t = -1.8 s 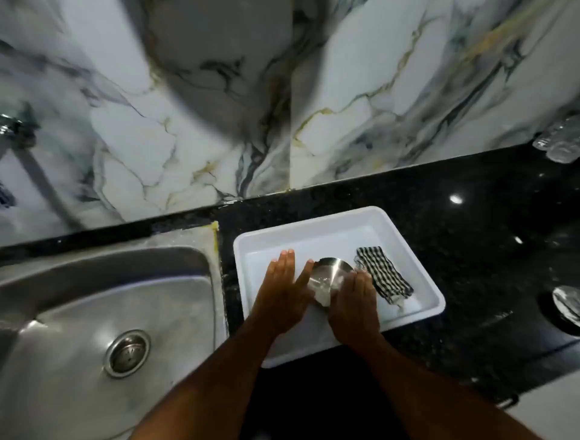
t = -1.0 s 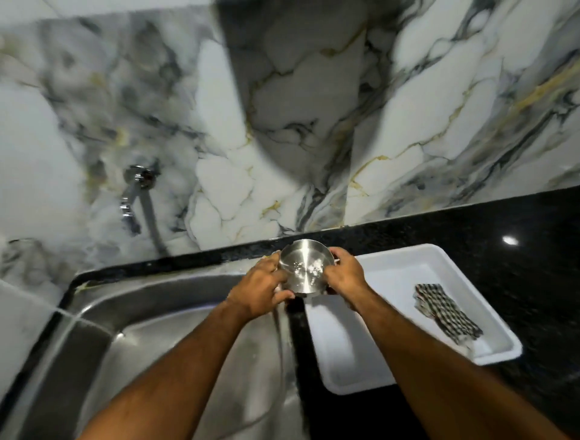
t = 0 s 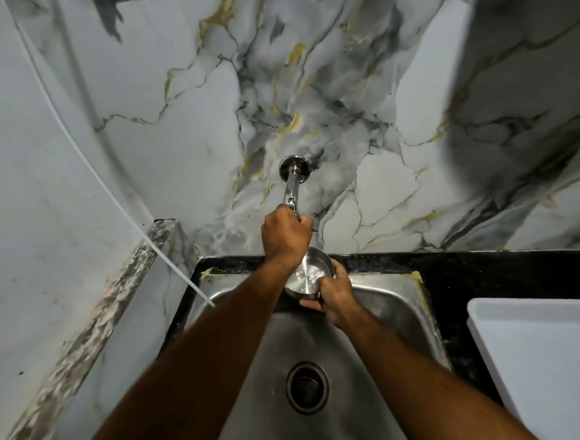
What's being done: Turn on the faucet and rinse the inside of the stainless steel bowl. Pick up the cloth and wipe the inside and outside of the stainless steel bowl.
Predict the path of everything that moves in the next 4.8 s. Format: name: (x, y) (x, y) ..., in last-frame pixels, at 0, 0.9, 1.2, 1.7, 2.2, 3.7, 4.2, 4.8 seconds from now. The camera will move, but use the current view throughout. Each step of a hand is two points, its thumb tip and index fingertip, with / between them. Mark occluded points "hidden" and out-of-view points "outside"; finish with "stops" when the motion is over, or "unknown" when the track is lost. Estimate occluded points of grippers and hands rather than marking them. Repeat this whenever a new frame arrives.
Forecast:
stainless steel bowl: (310, 273) (305, 282) (311, 298) (314, 295) (316, 273) (313, 280) (326, 298) (409, 325)
left hand: (303, 213)/(297, 220) (309, 218)/(296, 222) (313, 214)/(292, 224) (312, 213)/(291, 223) (310, 216)/(291, 225) (307, 219)/(285, 221) (275, 289)/(293, 297) (380, 311)/(403, 303)
right hand: (317, 278)/(323, 259) (311, 301)/(322, 272) (318, 314)/(323, 283) (330, 306)/(333, 269) (325, 288)/(321, 252) (326, 308)/(304, 264) (348, 308)/(339, 297) (498, 325)/(494, 281)

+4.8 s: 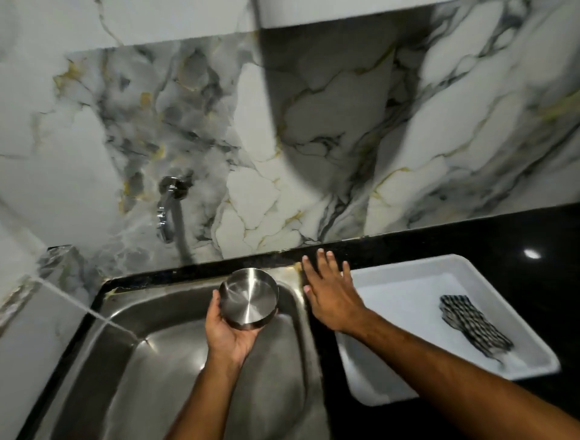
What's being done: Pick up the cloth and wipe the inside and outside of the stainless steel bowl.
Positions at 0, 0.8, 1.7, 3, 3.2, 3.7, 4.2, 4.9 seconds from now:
stainless steel bowl: (248, 298) (351, 294) (152, 320) (169, 290) (167, 289) (171, 280) (166, 265) (169, 297)
black and white checkered cloth: (475, 327) (455, 313) (168, 279) (189, 275) (154, 312) (179, 302) (163, 305) (211, 272)
left hand: (221, 290)/(245, 282) (330, 281)/(346, 277) (132, 293)/(165, 283) (154, 269)/(179, 256) (147, 273)/(163, 283) (147, 265)/(180, 254) (134, 264)/(165, 259) (133, 284)/(166, 271)
right hand: (307, 285)/(307, 255) (468, 325)/(464, 310) (179, 311)/(160, 279) (197, 313)/(170, 272) (149, 325)/(125, 285) (181, 314)/(172, 311) (140, 301)/(123, 279) (209, 272)/(193, 239)

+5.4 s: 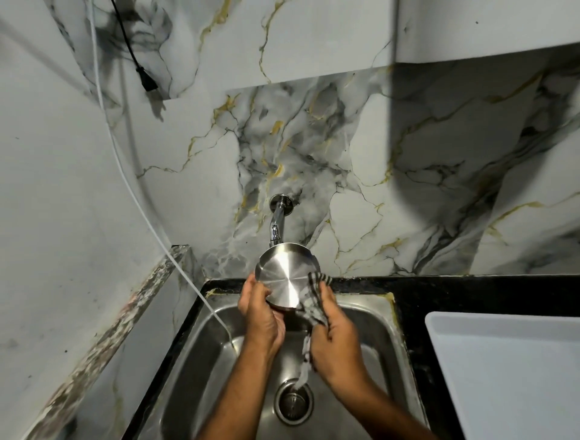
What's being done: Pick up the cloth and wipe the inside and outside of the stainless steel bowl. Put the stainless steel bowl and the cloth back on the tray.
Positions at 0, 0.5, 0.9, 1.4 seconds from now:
stainless steel bowl: (287, 276) (325, 327) (468, 338) (529, 385)
black and white checkered cloth: (314, 306) (364, 309) (546, 360) outside
left hand: (273, 284)/(272, 270) (302, 314)/(317, 314) (431, 312)/(448, 319) (493, 361)/(499, 373)
right hand: (319, 326)/(322, 278) (371, 317)/(350, 285) (542, 344)/(532, 338) outside

